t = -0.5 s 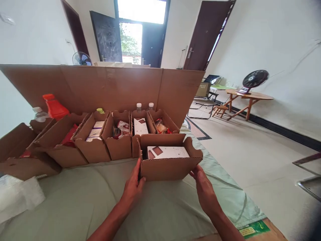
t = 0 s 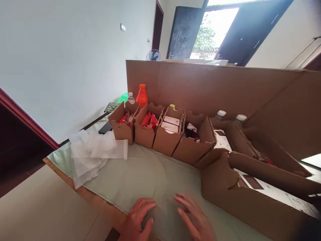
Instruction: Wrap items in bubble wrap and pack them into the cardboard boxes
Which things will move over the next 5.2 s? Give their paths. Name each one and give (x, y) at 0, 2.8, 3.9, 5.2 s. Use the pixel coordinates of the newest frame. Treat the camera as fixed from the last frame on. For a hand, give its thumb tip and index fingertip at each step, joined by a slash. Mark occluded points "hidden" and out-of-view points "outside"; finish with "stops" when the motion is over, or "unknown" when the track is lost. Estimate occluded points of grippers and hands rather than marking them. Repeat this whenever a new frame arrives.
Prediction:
bubble wrap sheet: hidden (102, 154) outside (181, 221)
left hand: (150, 216)/(157, 206) (97, 160)/(99, 156) (161, 211)/(162, 207) (95, 149)/(88, 142)
right hand: (180, 211)/(174, 200) (154, 222)/(149, 213) outside/(208, 225) (195, 191)/(195, 179)

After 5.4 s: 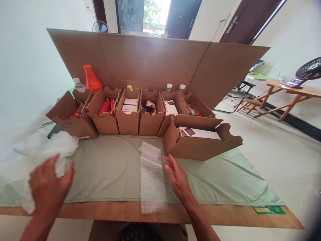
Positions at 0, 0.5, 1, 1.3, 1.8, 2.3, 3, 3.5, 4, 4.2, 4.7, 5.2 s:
bubble wrap sheet: (152, 179) (145, 181) (145, 177) (145, 177) (143, 191) (126, 199) (155, 182) (157, 182) (159, 184) (161, 183) (154, 181) (157, 186)
left hand: (73, 164)/(61, 155) (119, 207)/(142, 192) (127, 220)/(142, 203) (129, 217)/(143, 203) (128, 210)/(136, 209) (106, 199)/(112, 198) (129, 172)/(135, 171) (131, 172)/(133, 174) (131, 168)/(131, 169) (136, 177)/(138, 170) (142, 187)/(144, 188) (143, 177)/(142, 184)
right hand: (166, 166)/(166, 156) (164, 189)/(161, 190) (157, 156)/(150, 146) (163, 227)/(146, 210) outside/(139, 236) (163, 170)/(158, 161) (182, 170)/(177, 162) (184, 171)/(178, 171) (190, 174)/(184, 174) (191, 179)/(186, 172) (180, 190)/(176, 192) (175, 191)/(172, 188)

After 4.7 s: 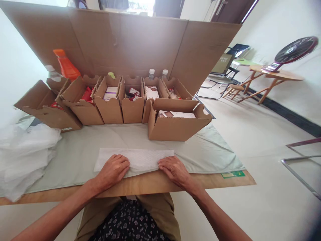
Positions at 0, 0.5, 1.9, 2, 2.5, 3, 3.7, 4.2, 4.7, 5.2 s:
bubble wrap sheet: (138, 160) (140, 163) (125, 156) (126, 157) (126, 160) (125, 159) (133, 165) (135, 167) (135, 171) (132, 166)
left hand: (126, 166)/(129, 167) (126, 157)/(126, 163) (116, 163)/(121, 155) (115, 165)/(120, 156) (118, 162)/(121, 152) (109, 184)/(114, 168) (98, 180)/(104, 179) (102, 161)/(102, 159) (98, 161)/(95, 165) (125, 143)/(133, 135)
right hand: (160, 165)/(157, 167) (156, 166)/(154, 164) (134, 159)/(130, 151) (135, 160)/(133, 150) (135, 155)/(134, 146) (174, 178)/(162, 169) (176, 181)/(171, 181) (169, 158)/(169, 153) (164, 167)/(165, 166) (140, 194)/(139, 182)

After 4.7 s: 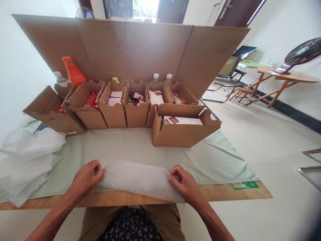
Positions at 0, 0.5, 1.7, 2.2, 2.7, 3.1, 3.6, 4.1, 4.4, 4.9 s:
bubble wrap sheet: (138, 179) (135, 173) (133, 155) (132, 165) (134, 171) (134, 166) (128, 182) (132, 183) (150, 184) (180, 178)
left hand: (101, 168)/(98, 172) (128, 149)/(137, 141) (123, 164)/(123, 156) (124, 184)/(128, 180) (125, 186)/(128, 179) (125, 171)/(125, 164) (126, 182)/(132, 173) (130, 185)/(131, 173) (147, 194)/(144, 172) (159, 184)/(162, 168)
right hand: (169, 176)/(169, 175) (144, 205)/(142, 191) (140, 176)/(133, 169) (142, 178)/(138, 175) (139, 184)/(134, 181) (139, 182)/(134, 176) (141, 183)/(140, 175) (137, 191)/(133, 180) (149, 182)/(146, 174) (192, 175)/(185, 164)

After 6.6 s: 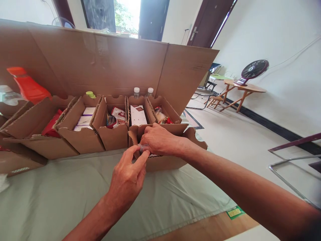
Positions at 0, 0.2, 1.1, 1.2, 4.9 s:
cardboard box holding a white carton: (165, 154) (165, 155) (166, 157) (169, 157) (173, 136)
bubble wrap sheet: (143, 148) (142, 150) (139, 159) (139, 159) hidden
left hand: (142, 160)/(149, 150) (141, 162)/(150, 151) (147, 176)/(137, 151) (145, 180)/(136, 153) (80, 240)/(88, 233)
right hand: (143, 147)/(146, 150) (144, 151)/(147, 153) (182, 166)/(181, 157) (185, 169)/(184, 157) (123, 224)/(122, 203)

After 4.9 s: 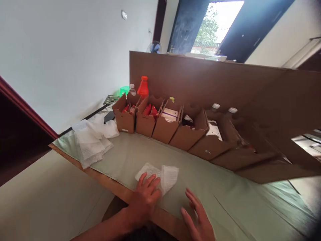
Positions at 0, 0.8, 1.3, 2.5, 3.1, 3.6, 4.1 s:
bubble wrap sheet: (160, 178) (170, 192) (170, 192) hidden hidden hidden hidden
bubble wrap sheet: (104, 127) (104, 127) (111, 124) (179, 210) (169, 201) (164, 194) (167, 199)
left hand: (155, 193)/(158, 193) (98, 123)/(95, 114) (106, 109)/(107, 111) (170, 206)/(164, 201) (156, 182)/(155, 181) (146, 171)/(146, 162) (154, 179)/(156, 181)

